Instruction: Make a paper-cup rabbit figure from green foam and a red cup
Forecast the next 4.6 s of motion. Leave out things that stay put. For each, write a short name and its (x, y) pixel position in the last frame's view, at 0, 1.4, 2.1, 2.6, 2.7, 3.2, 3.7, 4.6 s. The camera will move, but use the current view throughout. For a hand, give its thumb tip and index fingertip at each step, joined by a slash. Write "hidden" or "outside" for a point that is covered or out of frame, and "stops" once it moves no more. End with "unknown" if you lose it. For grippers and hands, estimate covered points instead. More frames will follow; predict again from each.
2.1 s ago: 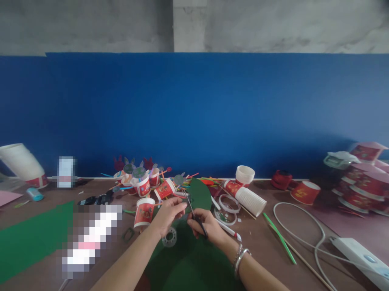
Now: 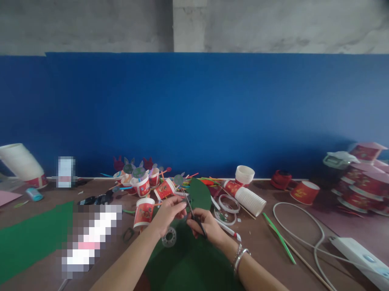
black-handled scissors: (193, 215) (200, 207) (203, 205) (206, 202) (204, 201) (201, 204) (203, 202) (194, 211)
small green foam circle: (185, 200) (183, 204) (181, 212) hidden hidden hidden hidden (183, 228)
dark green foam scrap: hidden hidden hidden (181, 213) (181, 212) (185, 206) (184, 201) (184, 201)
left hand: (188, 203)/(185, 208) (183, 202)/(183, 207) (179, 217)/(183, 210) (180, 221)/(182, 207) (176, 216)/(181, 206) (179, 211)/(187, 208) (181, 202)/(183, 200) (184, 200)/(180, 209)
right hand: (186, 221)/(189, 223) (193, 208)/(194, 212) (196, 205)/(197, 208) (203, 206)/(202, 200) (204, 210)/(202, 201) (203, 214)/(200, 203) (201, 209)/(200, 201) (188, 216)/(187, 216)

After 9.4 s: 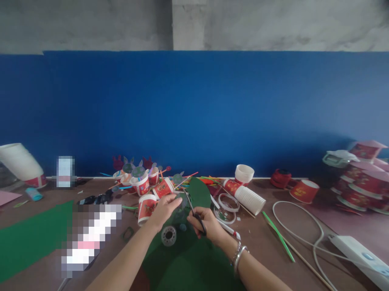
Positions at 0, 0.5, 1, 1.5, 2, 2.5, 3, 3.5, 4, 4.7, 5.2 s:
black-handled scissors: (194, 213) (201, 206) (202, 205) (193, 212) stops
dark green foam scrap: (184, 201) (189, 209) (190, 200) (185, 196) (186, 196) (187, 197) (187, 197) (187, 197) stops
left hand: (183, 199)/(177, 207) (190, 210)/(188, 214) (190, 204)/(187, 209) (186, 199)/(184, 205) (186, 200)/(184, 205) (186, 201)/(183, 205) (186, 202)/(183, 207) (187, 203)/(185, 207) (185, 199)/(181, 206) stops
right hand: (185, 218)/(191, 221) (193, 207)/(196, 210) (194, 206)/(197, 212) (185, 219)/(186, 220) (185, 219)/(187, 222) stops

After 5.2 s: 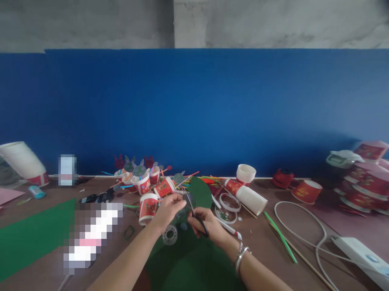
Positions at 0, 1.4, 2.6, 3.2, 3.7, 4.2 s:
black-handled scissors: (194, 214) (194, 217) (200, 208) (195, 214) stops
dark green foam scrap: (187, 200) (183, 207) (184, 201) (185, 204) stops
right hand: (186, 220)/(190, 223) (187, 226)/(193, 230) (198, 219)/(194, 211) (198, 228)/(190, 221) stops

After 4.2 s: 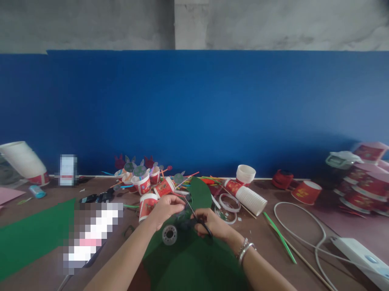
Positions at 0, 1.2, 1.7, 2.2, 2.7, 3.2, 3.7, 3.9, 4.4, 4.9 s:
black-handled scissors: (196, 216) (195, 215) (195, 215) (196, 211) (203, 206) (209, 201) (203, 203) (200, 204) (193, 211) (193, 211)
dark green foam scrap: (185, 205) (186, 202) (186, 202) (186, 202) (188, 203) (193, 222) (193, 214) (185, 199) (183, 196) (183, 195)
left hand: (185, 207)/(185, 206) (186, 204)/(185, 204) (186, 204)/(185, 204) (187, 202)/(185, 203) (185, 201)/(184, 201) (194, 225)/(194, 224) (197, 219)/(190, 223) (188, 202)/(187, 207) stops
right hand: (199, 230)/(191, 223) (189, 223)/(189, 223) (189, 222)/(190, 223) (188, 218)/(191, 219) (194, 216)/(193, 206) (203, 208)/(202, 199) (197, 213)/(196, 203) (193, 210)/(192, 208) (187, 217)/(187, 218) (186, 217)/(189, 222)

